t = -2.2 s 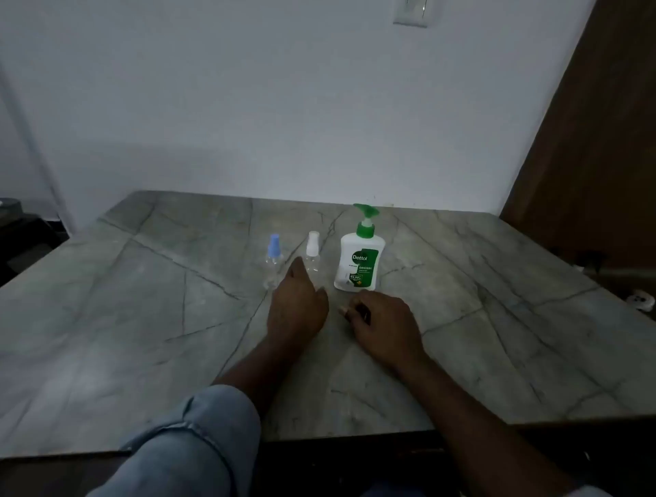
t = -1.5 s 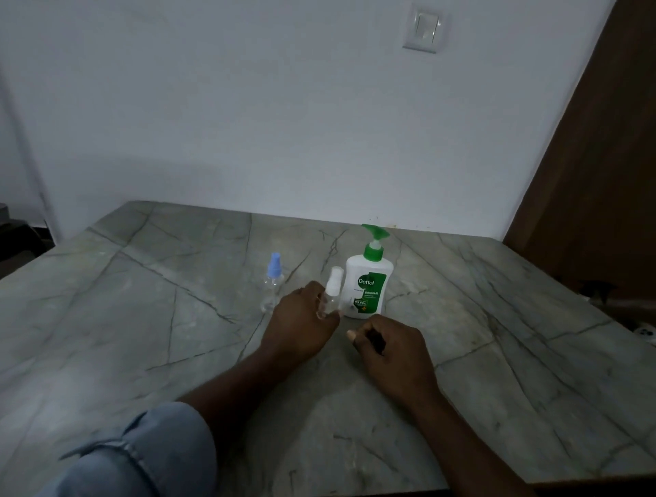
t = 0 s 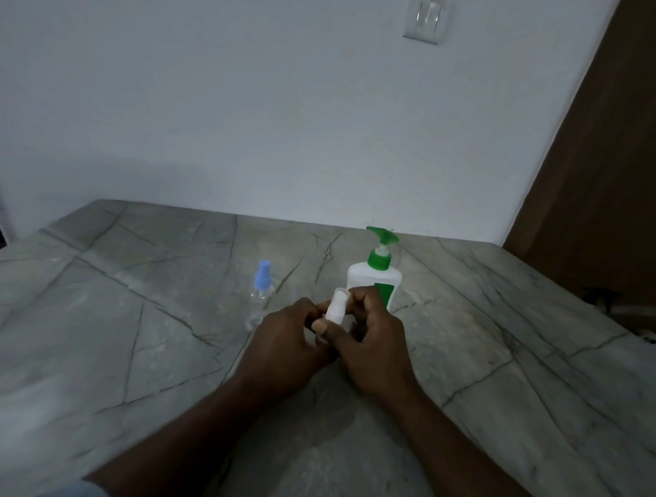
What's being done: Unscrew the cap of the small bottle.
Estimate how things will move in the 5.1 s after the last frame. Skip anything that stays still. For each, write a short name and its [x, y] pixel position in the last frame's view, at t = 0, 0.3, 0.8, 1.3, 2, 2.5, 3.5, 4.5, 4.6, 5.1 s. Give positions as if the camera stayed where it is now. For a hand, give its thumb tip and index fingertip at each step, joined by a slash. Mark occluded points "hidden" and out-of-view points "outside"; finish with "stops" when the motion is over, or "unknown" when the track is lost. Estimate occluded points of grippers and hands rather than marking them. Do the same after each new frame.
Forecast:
small clear plastic bottle: [325, 336] [326, 330] [326, 332] [326, 331] [327, 330] [327, 331] [327, 332] [336, 333] [335, 331] [305, 313]
white spray cap: [337, 305] [336, 301] [338, 302] [339, 302] [337, 298] [338, 299] [338, 299] [367, 281] [378, 273] [337, 300]
left hand: [340, 340]/[328, 313] [341, 340]/[327, 318] [342, 341]/[324, 317] [344, 339]/[325, 319] [344, 341]/[324, 324] [343, 341]/[323, 323] [343, 341]/[323, 321] [348, 349]/[338, 325] [345, 347]/[335, 323] [325, 322]/[310, 306]
right hand: [316, 322]/[337, 301] [327, 312]/[329, 294] [324, 313]/[341, 298] [325, 314]/[345, 306] [334, 311]/[337, 304] [331, 312]/[338, 300] [326, 314]/[345, 302] [359, 294]/[366, 284] [366, 290]/[373, 281] [333, 316]/[347, 300]

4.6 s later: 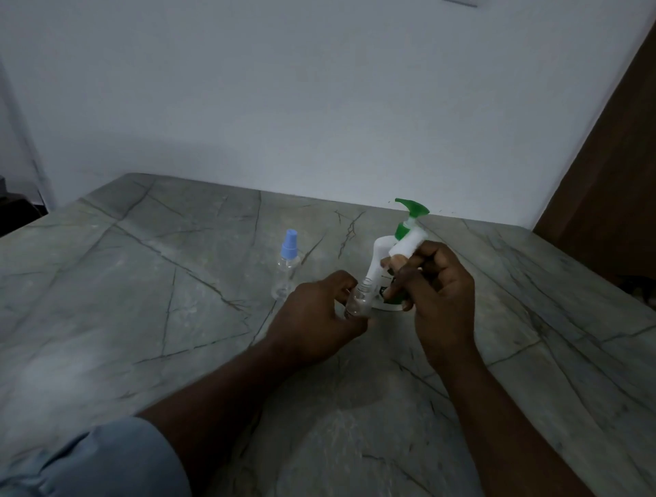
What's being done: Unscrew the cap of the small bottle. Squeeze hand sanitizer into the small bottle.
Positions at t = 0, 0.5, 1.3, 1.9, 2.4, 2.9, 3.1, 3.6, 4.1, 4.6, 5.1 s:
small clear plastic bottle: [360, 301] [331, 282] [329, 281] [330, 280] [358, 274] [382, 230] [377, 227] [367, 222] [362, 213] [372, 213] [363, 216]
white spray cap: [407, 244] [364, 270] [358, 300] hidden hidden hidden hidden hidden hidden hidden [348, 273]
white and green Dettol pump bottle: [391, 262] [391, 262] [391, 262] [391, 262] [391, 262] [391, 262] [398, 260] [381, 253] [376, 253] [381, 253] [377, 257]
left hand: [370, 318]/[361, 294] [350, 292]/[336, 277] [345, 293]/[333, 278] [345, 290]/[332, 278] [380, 284]/[363, 263] [403, 242]/[369, 220] [391, 235]/[369, 219] [382, 222]/[365, 208] [365, 213]/[356, 203] [362, 210]/[363, 207] [343, 199]/[354, 211]
right hand: [394, 261]/[401, 253] [359, 286]/[373, 272] [347, 314]/[344, 314] [346, 313]/[347, 290] [421, 257]/[423, 269] [426, 177]/[418, 194] [415, 186]/[403, 202] [400, 174]/[385, 190] [371, 185]/[360, 186] [373, 155]/[369, 180] [364, 197]/[361, 194]

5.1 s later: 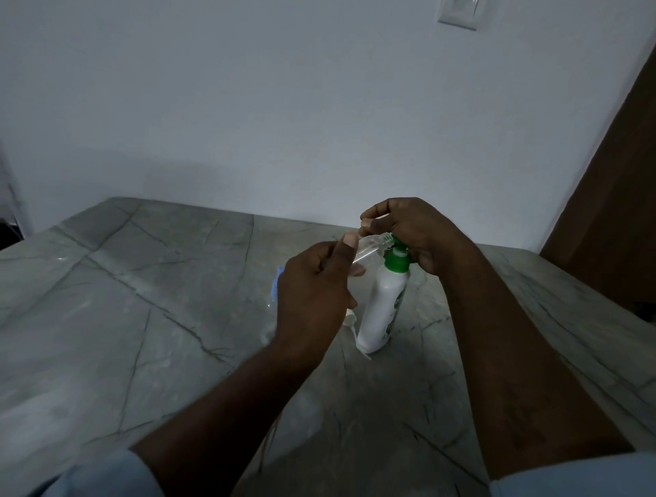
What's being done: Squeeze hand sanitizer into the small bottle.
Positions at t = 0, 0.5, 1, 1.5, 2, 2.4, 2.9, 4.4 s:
left hand: [343, 232]/[356, 245] [350, 241]/[371, 262] [363, 252]/[364, 270] [338, 240]/[360, 270] [343, 245]/[368, 269] [334, 247]/[365, 274] [330, 243]/[368, 275] [330, 244]/[372, 272]
right hand: [365, 227]/[362, 223] [363, 209]/[366, 218] [360, 236]/[357, 235] [358, 235]/[354, 235] [367, 221]/[361, 225] [366, 236]/[357, 235] [366, 232]/[357, 231] [369, 224]/[359, 229]

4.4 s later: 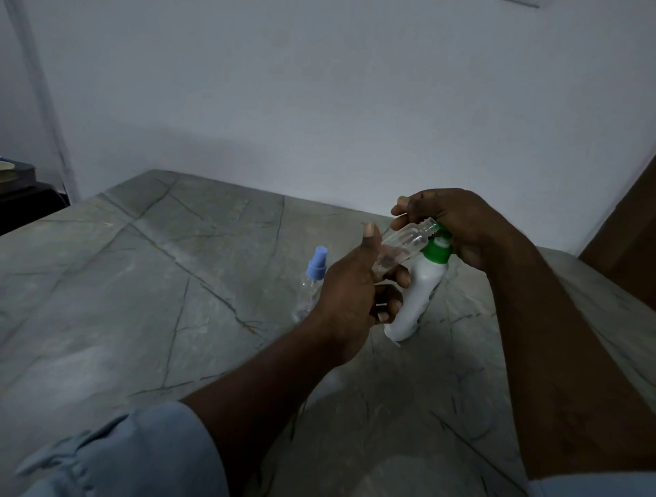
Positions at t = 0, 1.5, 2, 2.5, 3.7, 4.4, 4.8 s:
left hand: [369, 225]/[408, 257] [377, 227]/[395, 268] [379, 229]/[395, 269] [383, 233]/[396, 263] [382, 232]/[397, 256] [381, 232]/[394, 257] [376, 233]/[399, 256]
right hand: [407, 209]/[396, 214] [407, 201]/[396, 217] [401, 201]/[392, 220] [401, 212]/[390, 223] [398, 195]/[393, 215] [394, 213]/[388, 227] [396, 198]/[392, 215]

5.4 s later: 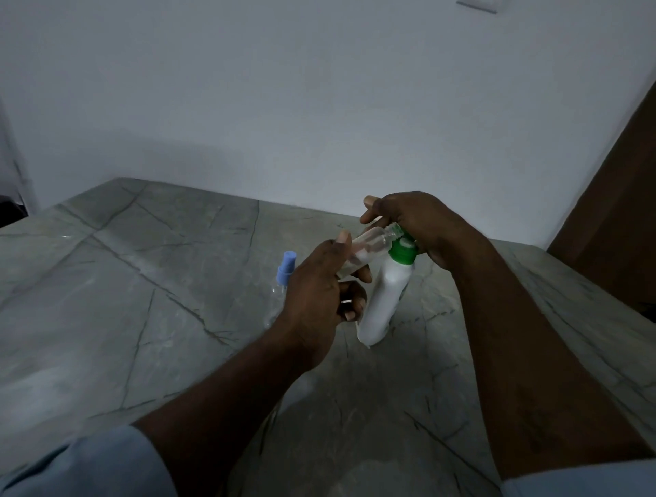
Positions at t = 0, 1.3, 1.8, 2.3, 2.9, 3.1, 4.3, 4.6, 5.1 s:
right hand: [372, 204]/[363, 221] [365, 219]/[359, 234] [370, 203]/[365, 220] [365, 213]/[361, 232] [369, 223]/[360, 231] [366, 212]/[362, 227] [371, 220]/[360, 220] [368, 222]/[360, 226] [371, 221]/[359, 225]

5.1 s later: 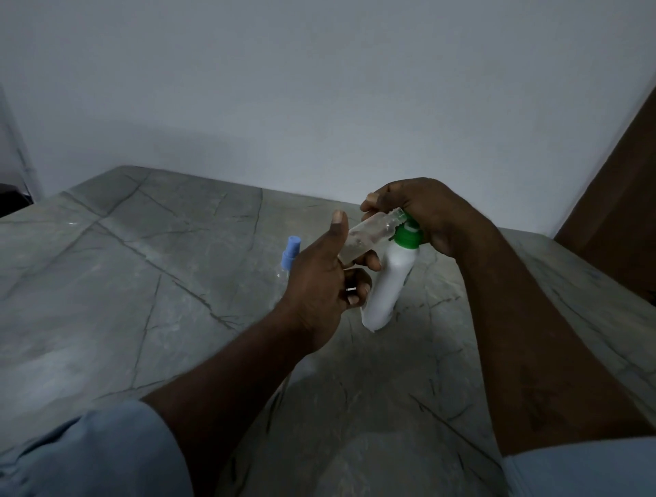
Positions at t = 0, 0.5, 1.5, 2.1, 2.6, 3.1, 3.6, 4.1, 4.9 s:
left hand: [339, 215]/[376, 239] [345, 215]/[380, 239] [339, 213]/[376, 238] [341, 214]/[381, 237] [339, 216]/[375, 240] [339, 213]/[375, 236] [338, 214]/[375, 236] [352, 222]/[376, 238] [353, 225]/[375, 236]
right hand: [376, 206]/[365, 210] [374, 189]/[368, 203] [379, 199]/[364, 199] [381, 192]/[369, 197] [375, 204]/[364, 208] [376, 193]/[366, 198] [375, 190]/[367, 198] [374, 187]/[367, 197] [369, 185]/[365, 201]

